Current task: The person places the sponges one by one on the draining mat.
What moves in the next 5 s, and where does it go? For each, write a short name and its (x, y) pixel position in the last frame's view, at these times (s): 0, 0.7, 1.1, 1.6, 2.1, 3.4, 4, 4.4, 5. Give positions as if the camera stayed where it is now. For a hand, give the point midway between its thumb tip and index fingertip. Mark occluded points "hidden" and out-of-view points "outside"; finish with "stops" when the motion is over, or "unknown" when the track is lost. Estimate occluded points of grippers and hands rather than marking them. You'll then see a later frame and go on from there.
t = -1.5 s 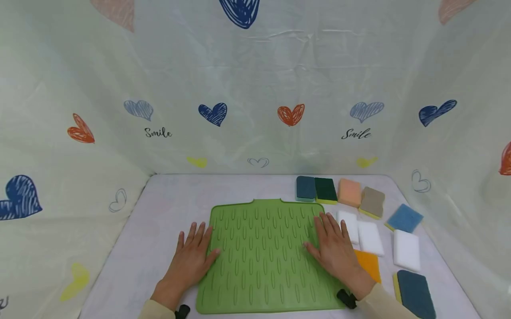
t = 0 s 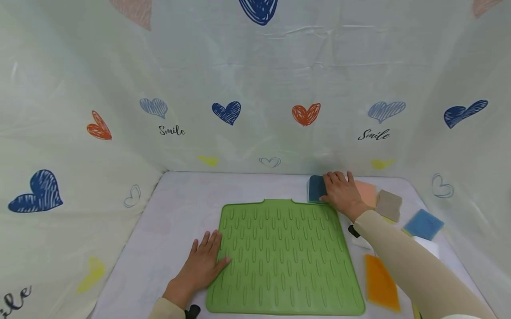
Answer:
blue and teal sponge: (317, 189) (318, 189) (308, 189) (293, 196) (264, 208) (234, 218) stops
right hand: (322, 188) (321, 191) (310, 191) (294, 199) (264, 210) (234, 218) (233, 218) (244, 209) (321, 186)

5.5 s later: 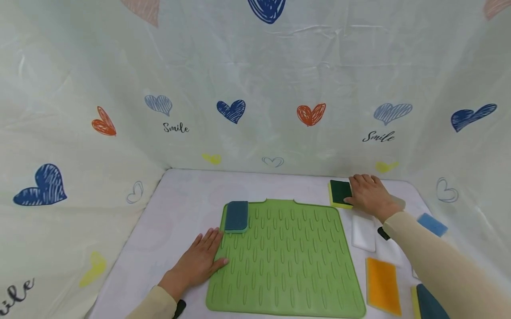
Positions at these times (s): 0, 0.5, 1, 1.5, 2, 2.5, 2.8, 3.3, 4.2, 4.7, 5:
dark green and yellow sponge: (341, 193) (342, 193) (343, 193) (343, 193) (340, 191) (332, 192) (325, 194) (310, 200) (271, 213) (262, 216) (260, 217)
right hand: (348, 191) (349, 189) (348, 191) (347, 197) (346, 192) (336, 195) (328, 197) (312, 203) (271, 215) (262, 217) (259, 218)

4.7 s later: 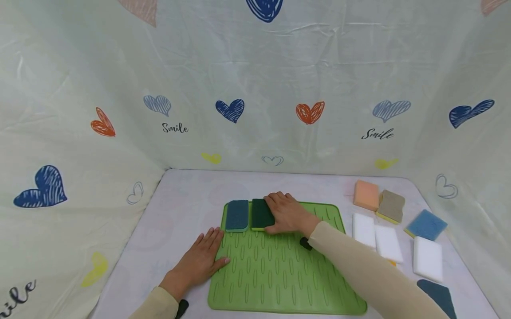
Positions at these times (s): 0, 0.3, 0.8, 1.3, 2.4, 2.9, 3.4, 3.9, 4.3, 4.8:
peach sponge: (366, 195) (366, 195) (366, 195) (366, 195) (366, 195) (366, 195) (366, 193) (363, 192) (363, 192) (357, 187)
right hand: (262, 216) (259, 217) (260, 216) (260, 215) (346, 187) (370, 190) (371, 194) (367, 196) (368, 195) (361, 189)

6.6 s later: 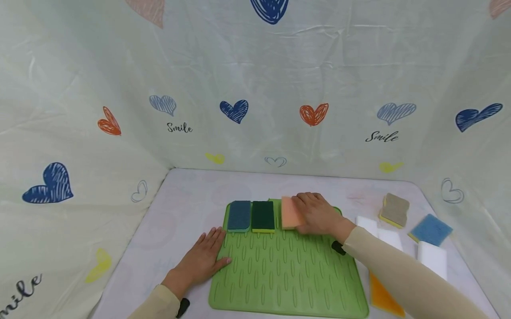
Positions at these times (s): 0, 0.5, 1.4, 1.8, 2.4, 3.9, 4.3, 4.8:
right hand: (293, 214) (287, 216) (287, 218) (286, 218) (308, 202) (405, 209) (404, 212) (402, 216)

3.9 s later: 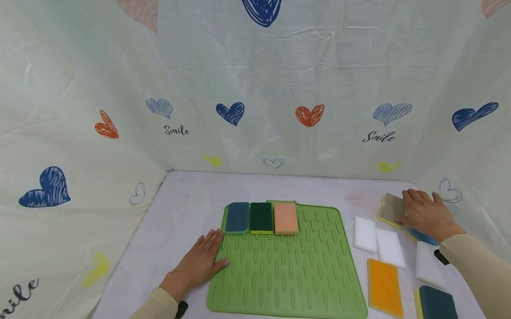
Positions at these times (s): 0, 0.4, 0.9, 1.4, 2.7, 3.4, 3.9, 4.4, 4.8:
gray and yellow sponge: (393, 210) (393, 209) (393, 209) (382, 204) (342, 203) (319, 214) (312, 217) stops
right hand: (404, 209) (402, 212) (400, 216) (387, 209) (345, 204) (320, 214) (313, 217) stops

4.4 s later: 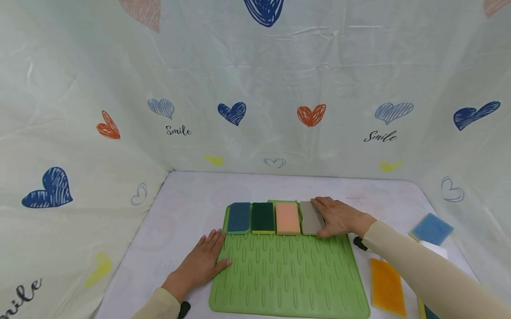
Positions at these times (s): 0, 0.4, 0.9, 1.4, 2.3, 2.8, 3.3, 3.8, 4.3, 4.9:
right hand: (314, 217) (314, 218) (312, 218) (313, 212) (371, 201) (428, 216) (440, 225) (443, 225) (440, 227) (431, 229)

